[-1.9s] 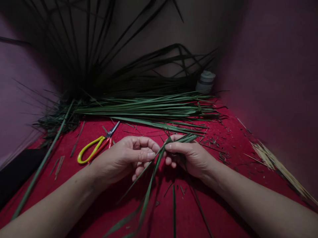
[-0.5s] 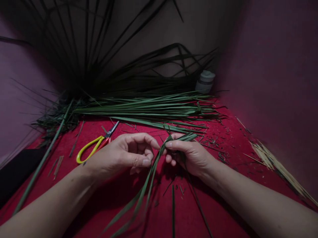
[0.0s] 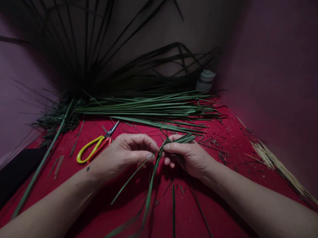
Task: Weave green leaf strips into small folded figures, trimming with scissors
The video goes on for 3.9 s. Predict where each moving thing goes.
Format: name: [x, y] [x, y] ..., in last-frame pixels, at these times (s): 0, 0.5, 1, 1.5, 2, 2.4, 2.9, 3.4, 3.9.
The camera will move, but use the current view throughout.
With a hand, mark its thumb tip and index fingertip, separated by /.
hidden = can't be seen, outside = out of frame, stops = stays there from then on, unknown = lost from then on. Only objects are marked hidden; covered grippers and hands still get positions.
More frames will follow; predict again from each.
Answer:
woven green leaf strip figure: [165, 144] [160, 151] [161, 150] [163, 146] [163, 146] [162, 146] stops
left hand: [156, 156]/[158, 153] [154, 150]/[155, 151] [153, 146]/[153, 149] [159, 151]/[154, 165] [161, 157]/[158, 167] [158, 158]/[160, 167] [159, 163]/[160, 171] [160, 159]/[159, 169] [159, 160]/[158, 169]
right hand: [164, 147]/[166, 148] [158, 156]/[162, 155] [159, 154]/[162, 153] [161, 149]/[165, 151] [161, 148]/[164, 150] [161, 149]/[165, 150] [160, 152]/[164, 152] stops

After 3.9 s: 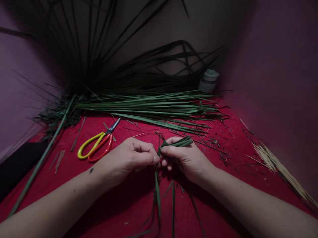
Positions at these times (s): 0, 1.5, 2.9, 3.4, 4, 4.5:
woven green leaf strip figure: [162, 147] [158, 159] [170, 139] [169, 140] [164, 149] [164, 148]
left hand: [160, 158]/[159, 167] [152, 136]/[149, 139] [157, 145]/[157, 151] [146, 145]/[146, 147] [140, 130]/[141, 130] [143, 131]/[146, 123]
right hand: [161, 150]/[165, 150] [155, 169]/[156, 168] [168, 143]/[171, 139] [168, 144]/[171, 139] [163, 156]/[166, 154] [163, 156]/[166, 153]

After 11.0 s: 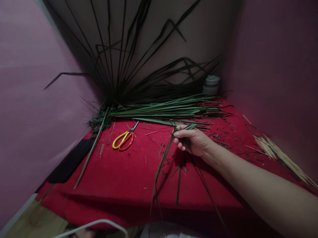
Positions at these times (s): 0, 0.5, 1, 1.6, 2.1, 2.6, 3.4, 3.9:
woven green leaf strip figure: [175, 130] [174, 133] [175, 130] [175, 131] [172, 136] stops
right hand: [175, 136]/[177, 132] [174, 139]/[176, 134] [176, 135]/[177, 132] [175, 136]/[176, 134] [173, 142]/[174, 141] [172, 140]/[173, 140] [171, 140]/[171, 141] [173, 139]/[173, 139]

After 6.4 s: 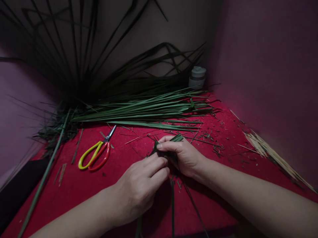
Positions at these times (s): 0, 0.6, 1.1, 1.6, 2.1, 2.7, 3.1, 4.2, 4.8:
woven green leaf strip figure: [158, 146] [159, 142] [158, 143] [159, 141] [156, 145] [146, 142] [135, 138] [138, 143] [138, 142]
left hand: [161, 175]/[174, 178] [150, 158]/[156, 158] [156, 150]/[161, 154] [156, 149]/[160, 146] [156, 148]/[156, 149] [148, 136]/[149, 138] [137, 130]/[136, 133] [141, 134]/[139, 138] [141, 133]/[139, 138]
right hand: [158, 149]/[162, 148] [158, 146]/[161, 145] [160, 145]/[161, 142] [159, 144]/[160, 142] [152, 151]/[159, 147] [154, 152]/[154, 141] [155, 149]/[159, 152] [162, 175]/[173, 176] [170, 182]/[181, 182]

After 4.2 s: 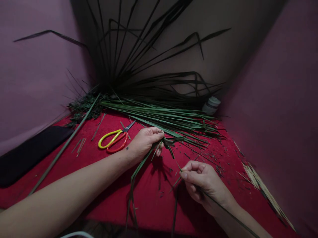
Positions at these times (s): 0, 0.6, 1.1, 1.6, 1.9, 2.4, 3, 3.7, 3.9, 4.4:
woven green leaf strip figure: [163, 140] [163, 139] [163, 140] [166, 140] [168, 142] [165, 140] [168, 141] [173, 148] [175, 149] [176, 151]
left hand: [168, 134]/[164, 137] [166, 134]/[163, 137] [165, 135]/[162, 137] [168, 138]/[165, 136] [169, 139]/[170, 135] [167, 134]/[167, 136] [169, 137]/[168, 138] [174, 153]/[175, 150] [172, 149]/[172, 151] [171, 150]/[170, 154]
right hand: [179, 171]/[185, 176] [185, 179]/[190, 183] [190, 186]/[196, 191] [193, 191]/[198, 196] [192, 197]/[196, 199] [185, 182]/[187, 191] [191, 184]/[192, 186] [172, 152]/[174, 157] [170, 152]/[172, 158] [168, 154]/[169, 157]

